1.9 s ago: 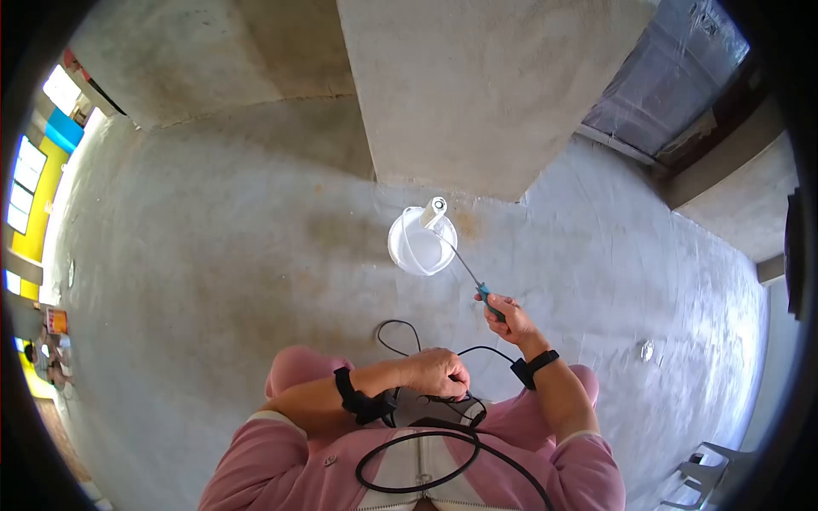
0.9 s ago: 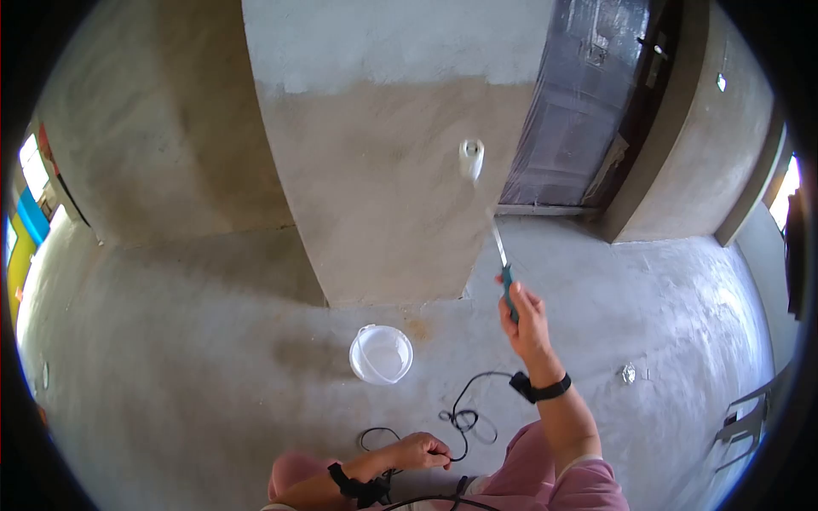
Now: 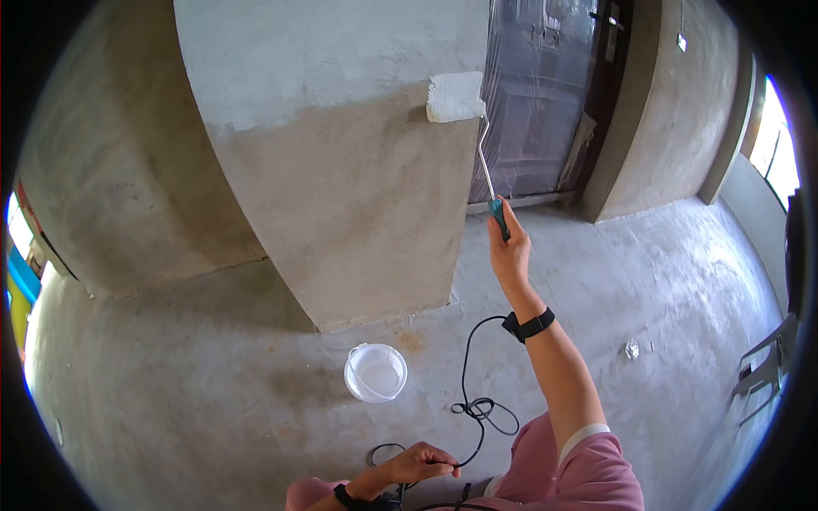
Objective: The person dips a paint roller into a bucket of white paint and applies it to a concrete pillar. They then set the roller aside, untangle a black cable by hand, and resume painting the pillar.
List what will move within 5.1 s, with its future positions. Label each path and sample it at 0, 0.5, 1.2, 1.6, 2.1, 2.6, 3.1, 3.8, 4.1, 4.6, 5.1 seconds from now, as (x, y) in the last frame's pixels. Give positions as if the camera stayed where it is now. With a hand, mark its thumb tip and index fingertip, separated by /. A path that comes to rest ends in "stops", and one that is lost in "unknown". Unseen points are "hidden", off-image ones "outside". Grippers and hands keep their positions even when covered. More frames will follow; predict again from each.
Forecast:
small paint roller with teal handle: (484, 166) (470, 206) (463, 245) (452, 290) (490, 200) (479, 205) (486, 195) (493, 172) (497, 103) (461, 263) (479, 210)
tangled black cable: (477, 414) (466, 426) (464, 438) (459, 455) (463, 411) (463, 414) (475, 414) (476, 416) (464, 363) (460, 448) (462, 423)
right hand: (491, 218)/(500, 198) (473, 253)/(482, 235) (469, 288)/(477, 272) (457, 325)/(464, 313) (489, 243)/(499, 227) (480, 250)/(489, 235) (491, 240)/(499, 225) (501, 217)/(509, 202) (502, 152)/(511, 139) (464, 300)/(471, 286) (482, 253)/(489, 238)

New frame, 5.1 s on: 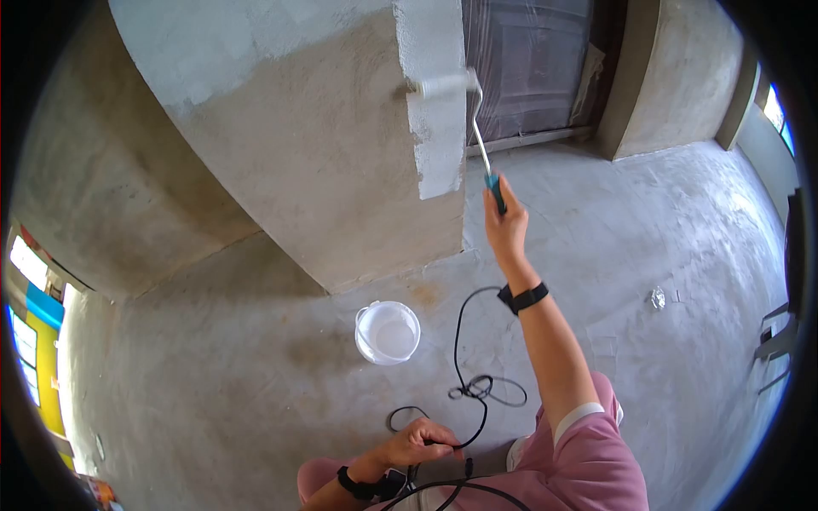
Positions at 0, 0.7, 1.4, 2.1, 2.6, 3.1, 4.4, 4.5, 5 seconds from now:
small paint roller with teal handle: (481, 143) (473, 223) (478, 205) (475, 213) (469, 262) (473, 254) (474, 258) (474, 257) (472, 263)
tangled black cable: (477, 392) (474, 422) (475, 391) (481, 394) (470, 413) (466, 408) stops
left hand: (448, 453)/(458, 454) (446, 455)/(455, 456) (447, 453)/(458, 454) (447, 450)/(460, 451) (439, 449)/(440, 460) (442, 436)/(437, 450) (442, 429)/(443, 437) stops
right hand: (489, 193)/(497, 175) (479, 260)/(485, 246) (483, 243)/(492, 227) (480, 253)/(487, 238) (475, 292)/(481, 281) (479, 283)/(485, 272) (480, 288)/(485, 276) stops

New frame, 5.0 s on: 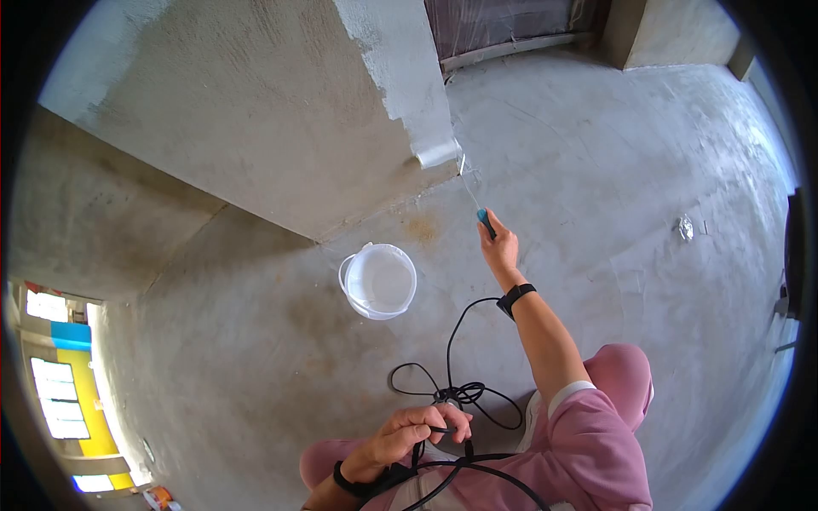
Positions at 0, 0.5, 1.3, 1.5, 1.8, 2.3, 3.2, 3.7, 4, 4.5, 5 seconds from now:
small paint roller with teal handle: (470, 190) (466, 191) (439, 133) (450, 178) (441, 138) (432, 105) (421, 40) outside (450, 110) outside (469, 169)
tangled black cable: (459, 395) (454, 399) (438, 395) (441, 411) (434, 410) (428, 414) (416, 437) (408, 410) (413, 447) (424, 380) (422, 452)
left hand: (431, 430)/(432, 439) (429, 435)/(435, 444) (428, 437)/(428, 450) (425, 436)/(430, 448) (423, 438)/(432, 449) (422, 436)/(423, 447) (409, 442)/(424, 451) (402, 440)/(402, 450) (403, 436)/(407, 448) (404, 436)/(403, 450) (409, 449)/(417, 458)
right hand: (481, 224)/(487, 209) (478, 226)/(483, 210) (456, 185)/(462, 162) (464, 218)/(470, 199) (457, 187)/(466, 163) (448, 163)/(459, 135) (449, 111)/(461, 80) (446, 63)/(462, 34) (469, 170)/(482, 147) outside (487, 209)/(493, 189)

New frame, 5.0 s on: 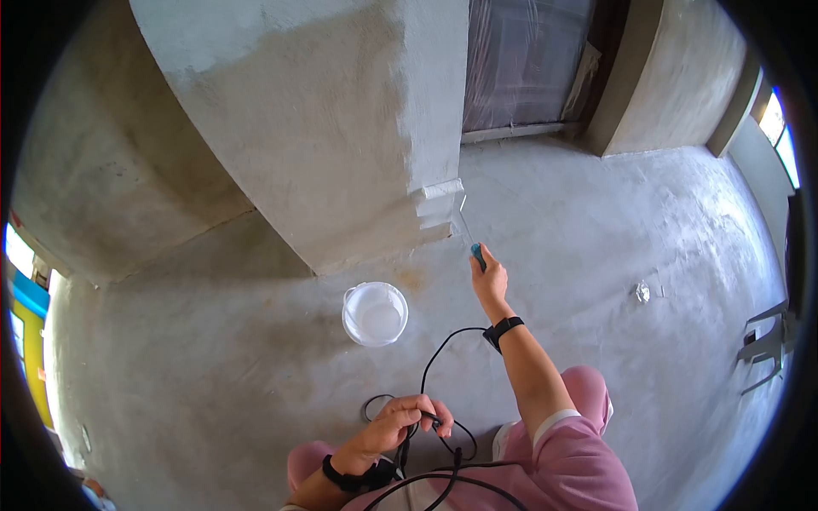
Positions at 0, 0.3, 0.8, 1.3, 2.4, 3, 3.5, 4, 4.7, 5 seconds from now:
small paint roller with teal handle: (465, 226) (472, 191) (466, 227) (464, 221) (457, 235) (457, 243) (448, 251) (448, 236) (442, 151) (441, 236)
tangled black cable: (428, 418) (431, 412) (436, 404) (441, 400) (440, 396) (437, 402) (432, 405) (426, 402) (402, 382) (371, 401)
left hand: (420, 411)/(421, 427) (420, 409)/(423, 427) (426, 401)/(428, 419) (430, 398)/(430, 417) (426, 398)/(427, 415) (426, 405)/(427, 418) (422, 412)/(430, 418) stops
right hand: (475, 258)/(481, 244) (480, 228)/(488, 212) (474, 258)/(480, 245) (472, 253)/(479, 241) (462, 264)/(469, 254) (463, 269)/(469, 260) (455, 274)/(461, 265) (451, 264)/(459, 253) (444, 195)/(455, 183) (449, 264)/(458, 255)

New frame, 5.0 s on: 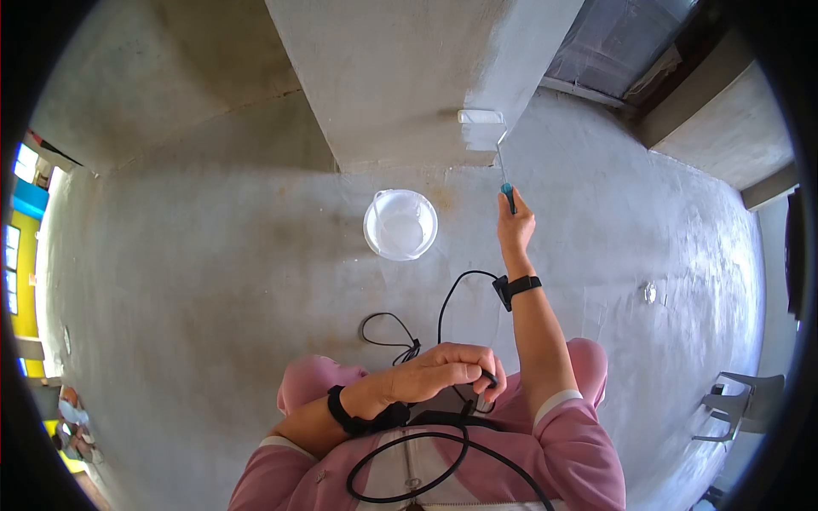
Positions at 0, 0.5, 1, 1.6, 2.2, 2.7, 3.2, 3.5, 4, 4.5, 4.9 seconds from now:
small paint roller with teal handle: (501, 162) (449, 208) (426, 231) (429, 232) (423, 237) (425, 236) (420, 242) (428, 243) (420, 265) (411, 291) (390, 270)
white plastic paint bucket: (400, 225) (400, 225) (400, 225) (400, 225) (400, 225) (400, 225) (400, 225) (400, 225) (389, 238) (373, 266) (370, 251)
tangled black cable: (417, 346) (386, 347) (445, 350) (492, 371) (391, 361) (397, 350) (394, 344) (367, 350) (346, 352) (358, 348) (382, 349)
left hand: (482, 368)/(481, 391) (487, 390)/(479, 409) (488, 398)/(487, 420) (498, 378)/(504, 363) (494, 408)/(508, 381) (496, 391)/(499, 391) (489, 372)/(490, 384) (480, 380)/(481, 391) (473, 407)/(472, 419) (475, 405)/(478, 417) (480, 397)/(485, 410)
right hand: (503, 195)/(513, 189) (476, 236)/(481, 221) (436, 248)/(446, 249) (443, 246)/(442, 242) (444, 262)/(451, 257) (442, 255)/(450, 257) (433, 257)/(438, 245) (374, 241)/(380, 223) (386, 228)/(389, 230) (370, 254)/(372, 257) (361, 252)/(361, 256)

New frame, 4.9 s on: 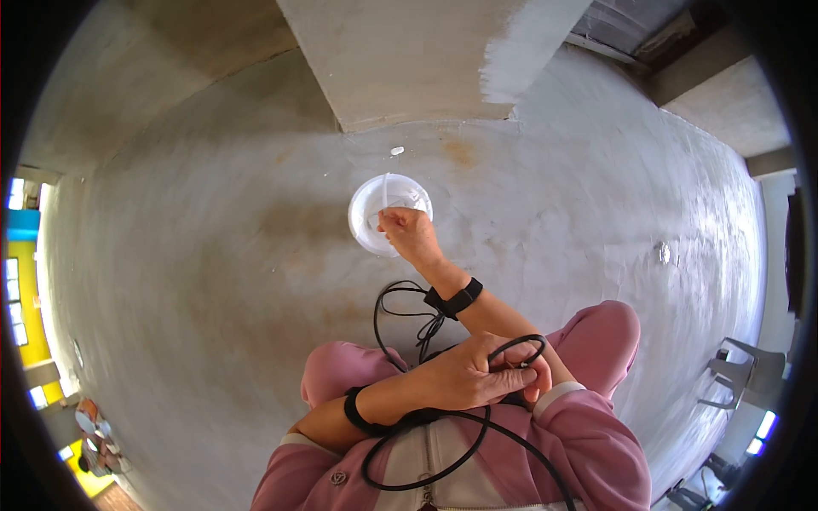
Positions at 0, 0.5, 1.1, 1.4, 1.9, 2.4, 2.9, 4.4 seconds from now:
small paint roller with teal handle: (414, 234) (383, 207) (383, 207) (383, 207) (383, 207) (383, 207) (383, 207) (687, 286)
white plastic paint bucket: (390, 215) (412, 231) (412, 231) (412, 231) (412, 231) (412, 231) (412, 231) (673, 340)
tangled black cable: (427, 328) (495, 317) (483, 355) (440, 364) (447, 371) (436, 358) (447, 349) (656, 508)
left hand: (541, 375)/(543, 387) (532, 360)/(542, 370) (490, 403)/(505, 398) (518, 422)/(534, 428) (558, 480)/(579, 491) (434, 340)/(437, 314) (448, 344)/(449, 322) (660, 499)/(669, 487)
right hand: (380, 216)/(379, 221) (460, 318)/(458, 294) (453, 327)/(458, 332) (425, 373)/(424, 363) (415, 357)/(412, 362) (456, 358)/(448, 350) (492, 307)/(491, 285) (682, 348)/(666, 364)

